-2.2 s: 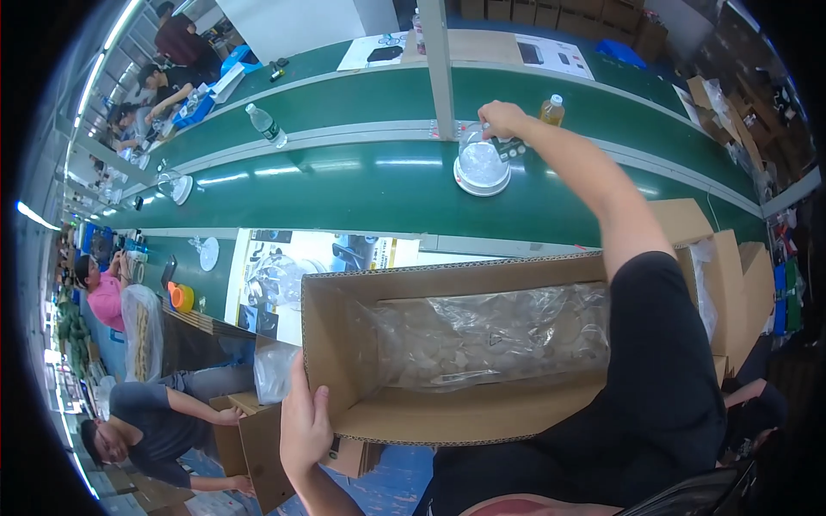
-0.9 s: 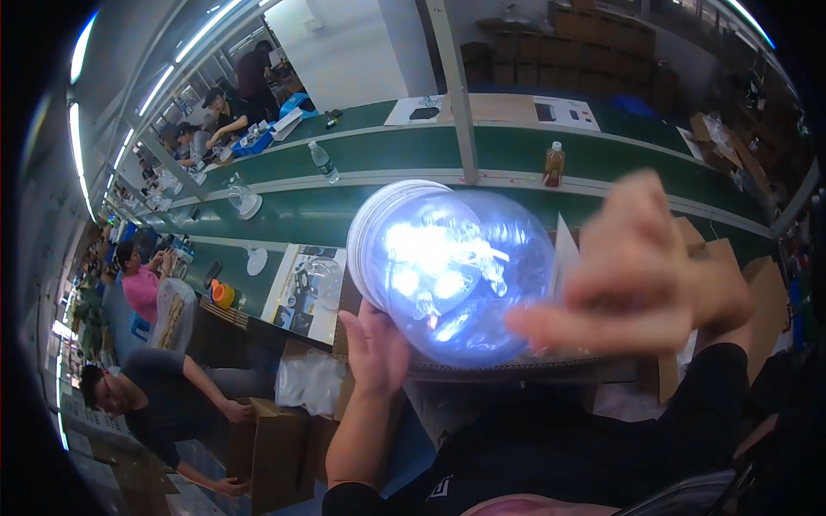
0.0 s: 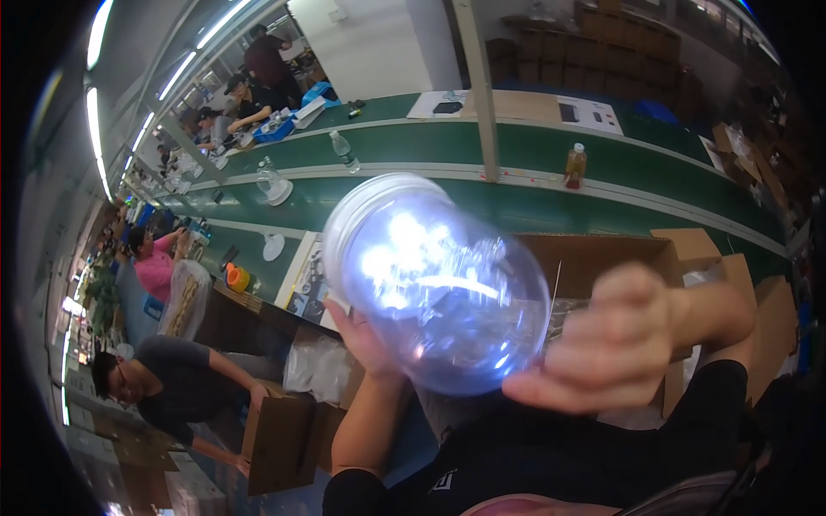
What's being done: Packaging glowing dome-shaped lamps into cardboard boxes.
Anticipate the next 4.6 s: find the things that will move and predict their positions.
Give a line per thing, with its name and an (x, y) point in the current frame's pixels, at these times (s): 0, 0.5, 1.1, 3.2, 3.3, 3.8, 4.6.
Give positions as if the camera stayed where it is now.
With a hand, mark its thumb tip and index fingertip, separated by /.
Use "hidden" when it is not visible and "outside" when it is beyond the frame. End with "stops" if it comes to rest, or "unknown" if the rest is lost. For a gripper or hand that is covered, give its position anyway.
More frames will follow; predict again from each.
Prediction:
clear dome lamp with white base: (436, 284) (438, 235) (468, 244) (520, 310) (492, 327) (449, 311) (464, 301)
left hand: (328, 298)/(373, 258) (359, 258)/(416, 245) (396, 268)/(418, 288) (446, 286)/(477, 270) (442, 286)/(458, 278) (400, 362)/(400, 355) (442, 372)/(432, 367)
right hand: (543, 361)/(523, 369) (424, 182)/(413, 133) (483, 176)/(479, 150) (530, 305)/(530, 294) (502, 323)/(502, 310) (464, 307)/(462, 299) (471, 297)/(469, 290)

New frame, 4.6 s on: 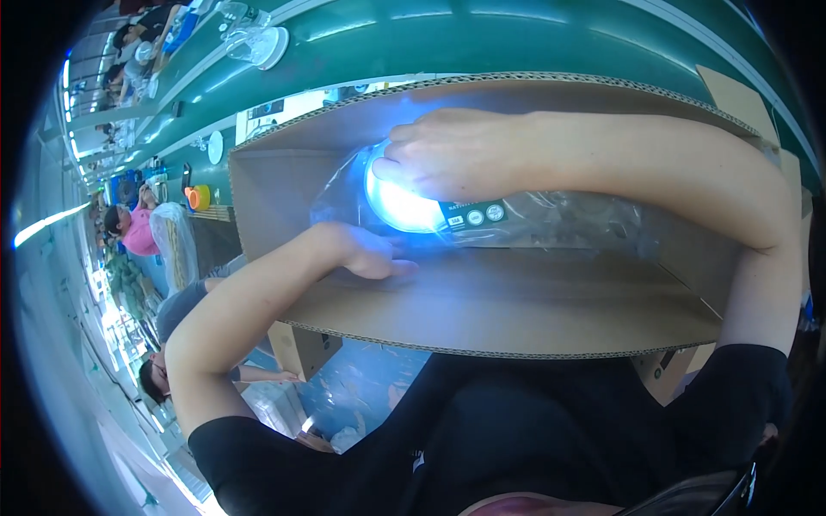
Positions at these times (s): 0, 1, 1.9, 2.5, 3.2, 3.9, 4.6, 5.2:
clear dome lamp with white base: (408, 190) (397, 202) (373, 222) (376, 229) (383, 227) (388, 213) (396, 208) (400, 204)
left hand: (413, 267)/(405, 250) (382, 204)/(381, 176) (361, 199)/(355, 170) (363, 212)/(363, 177) (367, 213)/(368, 175) (376, 224)/(383, 195) (375, 223)/(376, 199) (374, 219)/(386, 203)
right hand: (417, 181)/(413, 169) (502, 207)/(499, 181) (461, 252)/(474, 240) (482, 220)/(471, 207) (514, 207)/(502, 200) (497, 237)/(487, 218) (508, 242)/(491, 215) (502, 243)/(493, 221)

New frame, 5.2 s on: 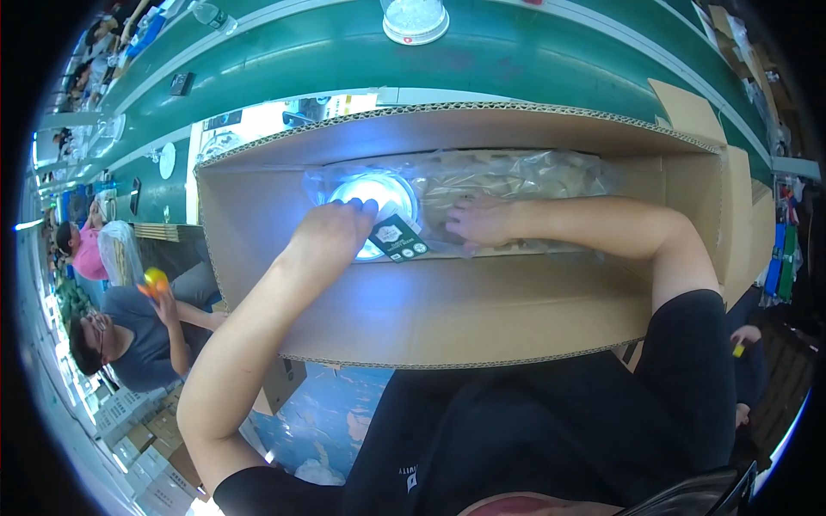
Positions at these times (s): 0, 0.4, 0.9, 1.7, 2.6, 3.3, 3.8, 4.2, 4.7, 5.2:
clear dome lamp with white base: (414, 18) (414, 18) (450, 14) outside (490, 118) (406, 121) (392, 151) (314, 80) (455, 97) (667, 237)
left hand: (349, 227)/(362, 210) (342, 226)/(355, 209) (355, 221)/(360, 200) (374, 222)/(360, 195) (406, 257)/(381, 183) (409, 287)/(331, 215) (402, 292)/(319, 199) (353, 271)/(272, 178) (405, 270)/(345, 156) (453, 223)/(452, 218)
right hand: (470, 251)/(459, 230) (391, 4)/(390, 1) outside outside unknown

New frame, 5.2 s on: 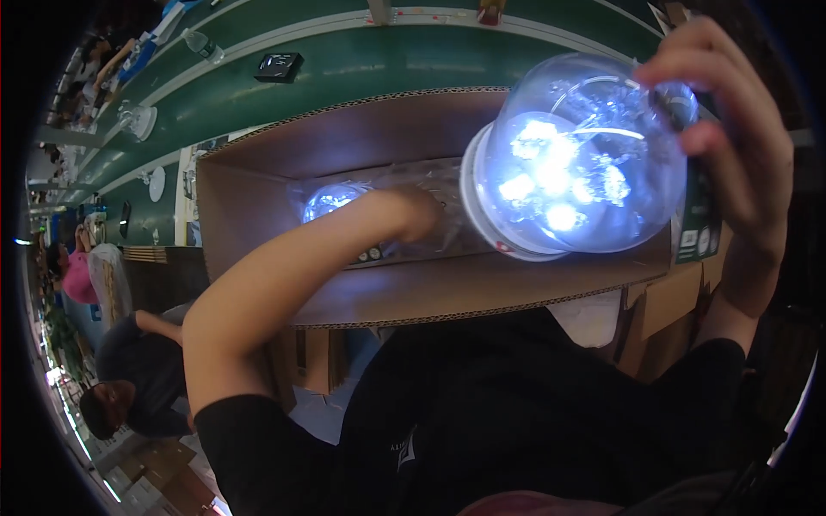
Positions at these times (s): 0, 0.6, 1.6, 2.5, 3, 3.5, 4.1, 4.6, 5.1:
clear dome lamp with white base: (574, 161) (489, 195) (434, 210) stops
clear dome lamp with white base: (198, 187) (198, 187) (198, 187) (198, 187) (198, 187) (198, 187) (197, 218) (33, 273) (447, 61)
left hand: (419, 227)/(419, 224) (484, 265)/(469, 258) (498, 280)/(481, 267) (170, 217)/(172, 208) (194, 203)/(178, 192) (198, 180)/(191, 167) (192, 205)/(188, 196) unknown
right hand: (693, 157)/(648, 77) (529, 183)/(515, 173) (438, 209)/(437, 201) (445, 214)/(433, 206) (603, 172)/(590, 145) (625, 196)/(618, 185) (631, 193)/(623, 182) (285, 181)/(265, 75) (520, 246)/(461, 147)

